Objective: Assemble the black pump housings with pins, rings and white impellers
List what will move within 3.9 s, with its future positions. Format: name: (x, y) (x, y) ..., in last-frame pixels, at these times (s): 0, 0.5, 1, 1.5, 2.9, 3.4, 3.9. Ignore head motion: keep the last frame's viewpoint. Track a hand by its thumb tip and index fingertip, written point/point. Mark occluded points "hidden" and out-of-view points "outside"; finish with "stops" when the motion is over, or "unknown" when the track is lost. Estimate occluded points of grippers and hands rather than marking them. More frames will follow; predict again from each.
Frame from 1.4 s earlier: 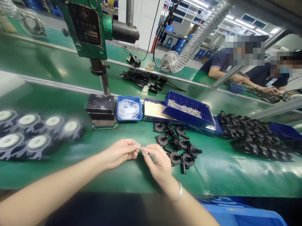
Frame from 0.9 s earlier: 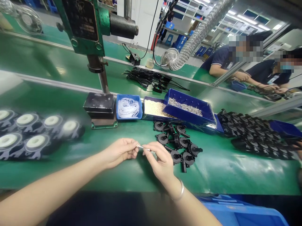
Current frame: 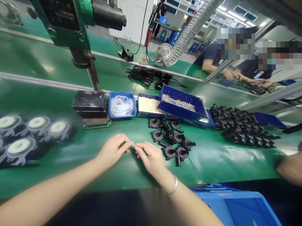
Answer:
black pump housing cover: (158, 135) (149, 137) (126, 146) (129, 141) (134, 142) (142, 142) (137, 149)
metal pin with white tip: (134, 146) (151, 135) (153, 136) (136, 145) (135, 146) hidden hidden
left hand: (133, 142)/(129, 149) (136, 151)/(137, 131) (137, 145)/(136, 137) (135, 146)/(136, 134) (131, 148)/(138, 136) unknown
right hand: (136, 148)/(133, 149) (153, 137)/(150, 138) (151, 140)/(149, 143) (137, 147)/(135, 148) (137, 151)/(135, 152) (146, 158)/(137, 140) (140, 160)/(134, 147)

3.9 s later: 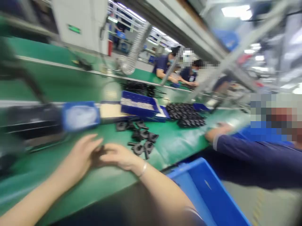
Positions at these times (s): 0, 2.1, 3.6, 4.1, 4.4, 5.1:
black pump housing cover: (98, 153) (79, 134) (83, 132) (82, 133) stops
left hand: (92, 153)/(104, 140) (42, 71)/(41, 69) (39, 132)/(55, 108) (38, 131)/(54, 109) (39, 132)/(53, 109) (40, 131)/(51, 110)
right hand: (102, 161)/(97, 152) (79, 130)/(81, 130) (84, 129)/(86, 129) (84, 130)/(85, 130) stops

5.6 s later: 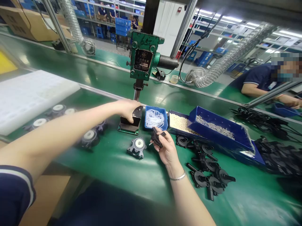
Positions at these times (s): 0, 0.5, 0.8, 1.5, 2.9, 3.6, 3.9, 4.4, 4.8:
black pump housing cover: (157, 138) (155, 139) (157, 137) (141, 136) (138, 148) (134, 103) (135, 101) stops
metal pin with white tip: (151, 144) (149, 144) (151, 143) (136, 143) hidden hidden hidden hidden hidden
pump body with white impeller: (137, 147) (137, 147) (137, 147) (136, 148) (133, 153) (132, 110) (133, 108) stops
press lever with red knob: (184, 28) (184, 28) (184, 28) (184, 28) (184, 28) (184, 28) (187, 69) (188, 57) (176, 77)
left hand: (133, 122)/(139, 111) (132, 123)/(141, 110) (139, 130)/(147, 107) (139, 160)/(139, 134) (138, 163)/(139, 144) (137, 115)/(134, 99) stops
right hand: (159, 136)/(158, 135) (157, 136)/(157, 135) (159, 135)/(158, 133) (142, 133)/(144, 134) (134, 146)/(141, 147) unknown

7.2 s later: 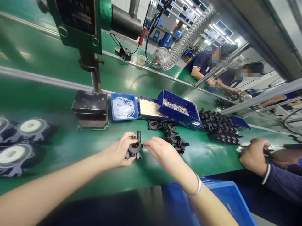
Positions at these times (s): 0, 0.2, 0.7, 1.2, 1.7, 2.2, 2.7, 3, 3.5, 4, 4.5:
black pump housing cover: (135, 146) (135, 146) (135, 147) (135, 147) (134, 146) (129, 148) (129, 148) (129, 148) (131, 143) (134, 145) (134, 146)
pump body with white impeller: (133, 153) (133, 152) (133, 152) (133, 153) (131, 152) (128, 153) (128, 153) (128, 153) (127, 153) (131, 151) (131, 152)
small silver screw: (143, 145) (142, 146) (144, 146) (141, 146) (132, 137) hidden hidden hidden hidden hidden hidden
small silver screw: hidden hidden (144, 138) (144, 138) hidden hidden hidden hidden hidden (148, 136) (149, 132)
left hand: (132, 156)/(138, 140) (132, 156)/(137, 140) (132, 156)/(137, 141) (133, 156)/(137, 141) (133, 158)/(136, 138) (134, 158)/(125, 122) (134, 159)/(127, 122) (134, 159)/(128, 123) (134, 161)/(128, 123) (134, 159)/(130, 126) (134, 158)/(131, 129)
right hand: (147, 147)/(144, 147) (145, 148)/(144, 151) (147, 147)/(143, 145) (148, 152)/(141, 149) (138, 138)/(132, 138) (127, 146)/(119, 145) (126, 146)/(118, 145) (125, 145)/(122, 146) (128, 154)/(121, 148) (152, 139)/(147, 135) (150, 134)/(149, 135)

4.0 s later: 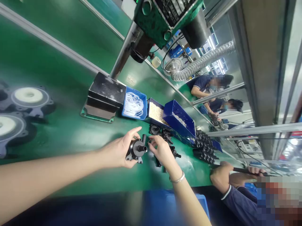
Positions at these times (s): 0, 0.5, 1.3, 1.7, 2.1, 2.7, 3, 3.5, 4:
small silver screw: (149, 141) (153, 138) (140, 139) (142, 138) (141, 141) (139, 139) hidden hidden hidden
small silver screw: hidden hidden hidden hidden hidden hidden hidden (171, 114) (182, 114)
left hand: (135, 161)/(140, 128) (134, 161)/(141, 131) (134, 161)/(141, 131) (134, 161)/(141, 131) (134, 161)/(140, 130) (134, 161)/(141, 132) (134, 161)/(142, 132) (132, 158)/(143, 141) (131, 159)/(144, 142)
right hand: (151, 144)/(148, 139) (153, 140)/(153, 140) (144, 142)/(138, 140) (146, 140)/(141, 140) (143, 142)/(137, 140) (144, 140)/(138, 139) (152, 131)/(150, 129) (171, 112)/(172, 113) (183, 110)/(185, 109)

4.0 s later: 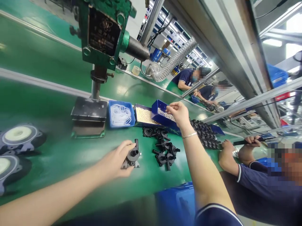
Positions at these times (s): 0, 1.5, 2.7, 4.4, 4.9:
black pump housing cover: (134, 154) (133, 154) (133, 155) (198, 150) (203, 143)
pump body with white impeller: (130, 160) (130, 161) (130, 162) (195, 152) (200, 145)
small silver screw: (166, 111) (132, 165) (132, 164) hidden hidden
right hand: (166, 107)/(168, 106) (136, 168)/(133, 166) (140, 168)/(139, 158) (196, 148)/(200, 145) (196, 142)/(203, 140)

